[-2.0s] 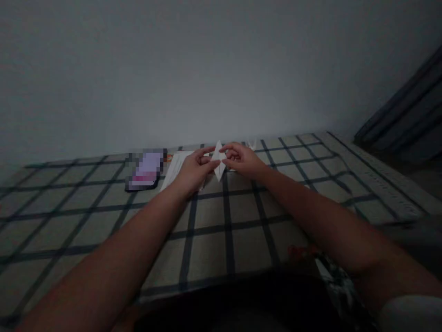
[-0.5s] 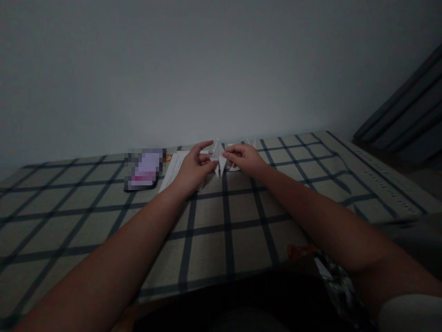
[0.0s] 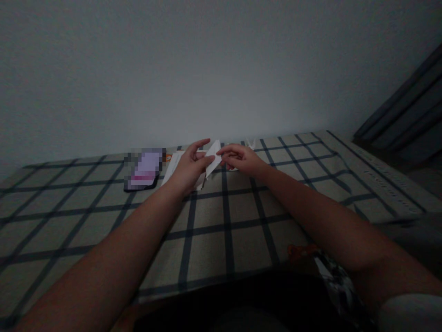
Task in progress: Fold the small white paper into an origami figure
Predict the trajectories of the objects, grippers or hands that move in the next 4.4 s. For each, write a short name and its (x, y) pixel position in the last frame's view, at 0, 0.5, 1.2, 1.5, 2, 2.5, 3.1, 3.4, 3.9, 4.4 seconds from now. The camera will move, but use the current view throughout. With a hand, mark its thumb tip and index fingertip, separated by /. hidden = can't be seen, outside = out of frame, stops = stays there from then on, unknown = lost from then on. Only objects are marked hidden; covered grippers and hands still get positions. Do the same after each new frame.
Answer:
small white folded origami paper: (213, 158) (218, 158) (218, 152) stops
right hand: (222, 160)/(217, 155) (221, 168)/(217, 167) (221, 158)/(220, 158) (222, 154)/(223, 154) (223, 158)/(222, 158) (222, 156)/(223, 156) (221, 155)/(223, 155) (222, 155)/(223, 155) (221, 154)/(222, 154) (221, 156)/(224, 150)

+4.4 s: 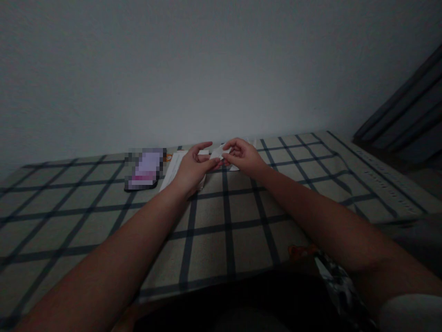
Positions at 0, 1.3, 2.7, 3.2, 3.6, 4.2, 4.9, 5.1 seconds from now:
left hand: (222, 161)/(213, 145) (224, 161)/(215, 144) (225, 161)/(220, 146) (223, 161)/(219, 160) (218, 158)/(217, 160) (217, 158)/(217, 159) (218, 161)/(219, 156) (218, 160)/(218, 154)
right hand: (222, 156)/(225, 150) (221, 152)/(226, 159) (224, 157)/(232, 161) (221, 160)/(223, 161) (222, 159)/(221, 160) (219, 168)/(220, 162) (220, 165)/(218, 162) (221, 163)/(219, 161)

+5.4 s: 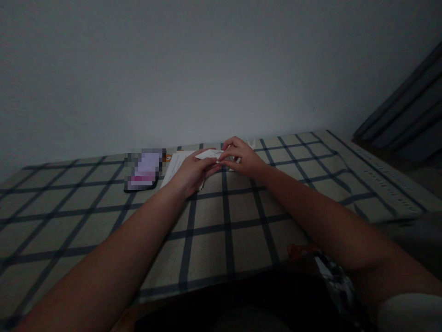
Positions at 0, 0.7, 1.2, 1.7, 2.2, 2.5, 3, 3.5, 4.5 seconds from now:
left hand: (218, 160)/(216, 151) (218, 157)/(217, 152) (221, 160)/(218, 155) (219, 159)/(210, 140) (220, 157)/(212, 143) (219, 157)/(212, 142) (219, 158)/(211, 141) (221, 162)/(210, 140) (220, 158)/(216, 164)
right hand: (220, 163)/(218, 162) (220, 158)/(220, 158) (224, 149)/(227, 153) (223, 155)/(223, 159) (220, 159)/(224, 160) (220, 158)/(225, 160) (219, 158)/(225, 158) (220, 161)/(225, 163) (220, 162)/(225, 168)

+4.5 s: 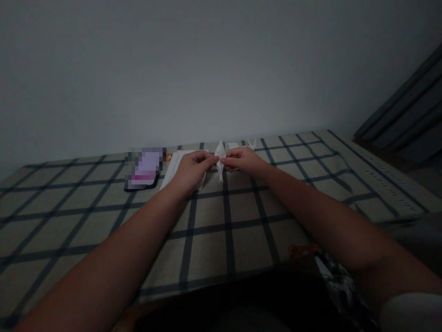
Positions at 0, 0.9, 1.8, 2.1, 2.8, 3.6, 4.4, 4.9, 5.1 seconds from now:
small white folded origami paper: (220, 159) (225, 151) (227, 149) (227, 149) (221, 159) (217, 157) (223, 153) (223, 157) (224, 158)
left hand: (220, 158)/(216, 164) (226, 159)/(226, 166) (229, 161)/(229, 164) (229, 161)/(227, 164) (223, 155)/(221, 156) (222, 153)/(216, 160) (224, 160)/(223, 154) stops
right hand: (221, 161)/(226, 167) (224, 152)/(228, 157) (226, 148)/(231, 154) (226, 148)/(231, 153) (220, 162)/(225, 165) (218, 159)/(222, 163) (221, 154)/(225, 154) (222, 153)/(225, 156) (222, 151)/(225, 155)

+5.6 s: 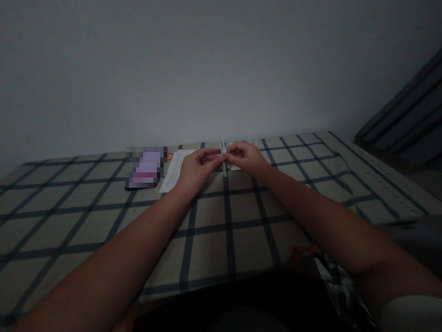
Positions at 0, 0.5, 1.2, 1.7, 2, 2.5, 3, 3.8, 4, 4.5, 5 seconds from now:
small white folded origami paper: (224, 156) (222, 157) (223, 156) (221, 155) (222, 155) (221, 155) (221, 152) (216, 152) stops
left hand: (227, 159)/(221, 152) (220, 156)/(219, 151) (223, 155)/(221, 155) (222, 156)/(219, 150) (223, 158)/(221, 155) (220, 156)/(220, 157) (223, 158)/(210, 140) (221, 159)/(205, 138) (221, 158)/(204, 137) (219, 153)/(199, 131) (217, 151)/(208, 135)
right hand: (222, 157)/(226, 157) (225, 154)/(224, 151) (222, 155)/(224, 156) (221, 157)/(222, 150) (222, 155)/(222, 155) (221, 155)/(224, 155) (222, 158)/(224, 143) (223, 159)/(214, 152) (222, 158)/(213, 150) (224, 156)/(215, 146) (225, 158)/(218, 146)

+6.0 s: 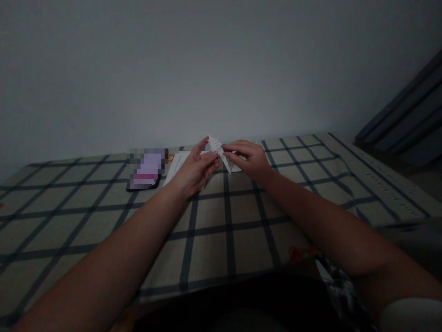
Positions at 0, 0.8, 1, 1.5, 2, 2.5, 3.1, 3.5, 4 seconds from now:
left hand: (218, 153)/(210, 139) (219, 154)/(212, 143) (220, 154)/(215, 155) (221, 155)/(215, 156) (222, 156)/(214, 159) (221, 160)/(221, 159) (222, 159)/(220, 159) (218, 158)/(220, 155) (219, 160)/(219, 154)
right hand: (226, 155)/(219, 151) (223, 155)/(221, 155) (223, 155)/(221, 156) (224, 155)/(223, 157) (222, 160)/(225, 159) (224, 159)/(225, 159) (224, 160)/(226, 162) (224, 157)/(225, 150) (225, 160)/(218, 154)

